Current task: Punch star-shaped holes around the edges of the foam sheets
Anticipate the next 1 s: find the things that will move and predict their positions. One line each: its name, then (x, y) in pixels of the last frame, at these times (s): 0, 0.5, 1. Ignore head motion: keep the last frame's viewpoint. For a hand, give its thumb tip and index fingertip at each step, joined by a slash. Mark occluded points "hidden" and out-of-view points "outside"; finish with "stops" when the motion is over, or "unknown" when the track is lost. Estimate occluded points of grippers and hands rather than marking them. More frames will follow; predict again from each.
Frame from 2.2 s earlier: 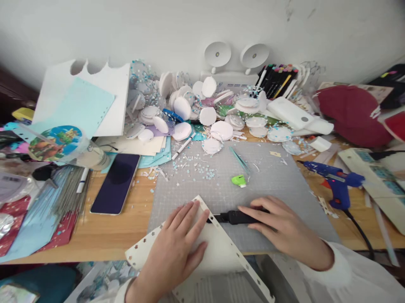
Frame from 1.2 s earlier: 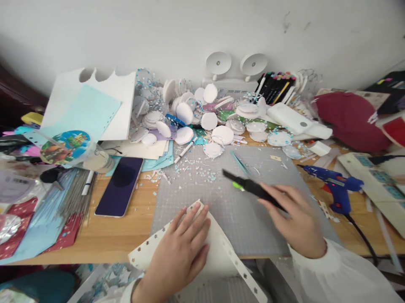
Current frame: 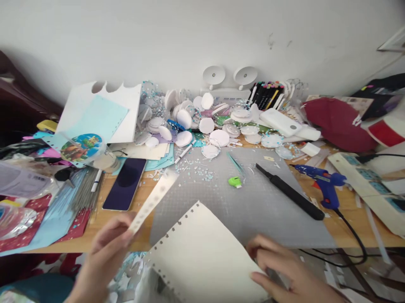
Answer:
cream foam sheet with star holes: (206, 263) (211, 274) (222, 238)
right hand: (253, 270)/(270, 283) (254, 247)/(257, 259) (238, 196)/(232, 197)

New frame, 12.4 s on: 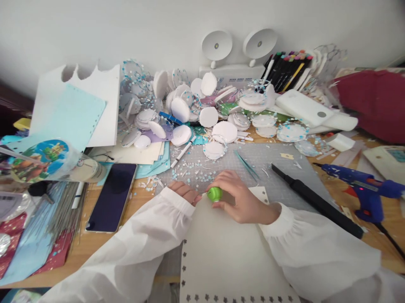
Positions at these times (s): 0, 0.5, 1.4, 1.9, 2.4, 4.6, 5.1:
cream foam sheet with star holes: (230, 245) (232, 247) (230, 248) hidden hidden (222, 252) (222, 254)
green craft punch: (215, 194) (214, 196) (216, 199) (214, 202) stops
right hand: (212, 203)/(210, 195) (214, 204)/(210, 196) (215, 206)/(211, 199) (213, 214)/(207, 200) (216, 212)/(211, 199) (212, 209)/(212, 200) (214, 215)/(204, 198)

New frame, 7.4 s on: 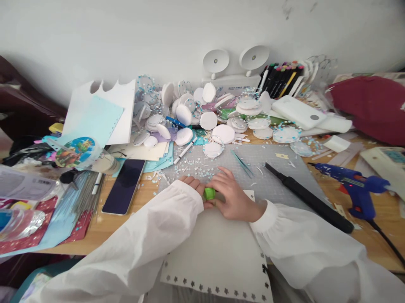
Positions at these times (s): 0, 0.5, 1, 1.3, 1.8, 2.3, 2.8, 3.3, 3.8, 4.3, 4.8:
cream foam sheet with star holes: (215, 239) (213, 237) (210, 236) (209, 235) (207, 237) (212, 242) (211, 240) (209, 230) (210, 229) (210, 232) (205, 239)
green craft punch: (209, 194) (208, 193) (210, 190) (211, 189) (211, 190) (210, 194) (208, 190) (210, 178) (217, 169) (217, 168) (223, 172)
right hand: (210, 198)/(208, 194) (205, 201)/(203, 193) (207, 201)/(205, 189) (208, 198)/(209, 188) (208, 197)/(210, 191) (212, 198)/(211, 196) (206, 198)/(207, 191) (209, 184)/(207, 178) (222, 168)/(209, 168) (221, 171)/(211, 168) (222, 177)/(217, 171)

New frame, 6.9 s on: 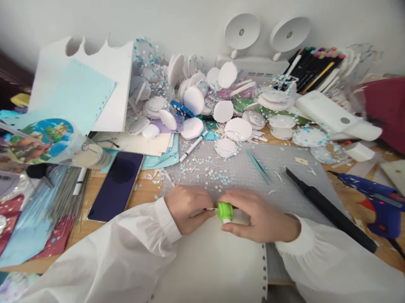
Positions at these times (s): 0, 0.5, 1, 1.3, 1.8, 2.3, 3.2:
left hand: (214, 210)/(209, 216) (213, 208)/(207, 212) (212, 205)/(207, 209) (211, 203)/(206, 208) (230, 220)/(212, 206) (232, 225)/(208, 206) (228, 231)/(211, 196)
right hand: (222, 226)/(220, 210) (223, 224)/(222, 211) (218, 219)/(218, 206) (218, 212)/(220, 206) (221, 211)/(223, 213) (221, 212)/(219, 210) (218, 218)/(221, 207)

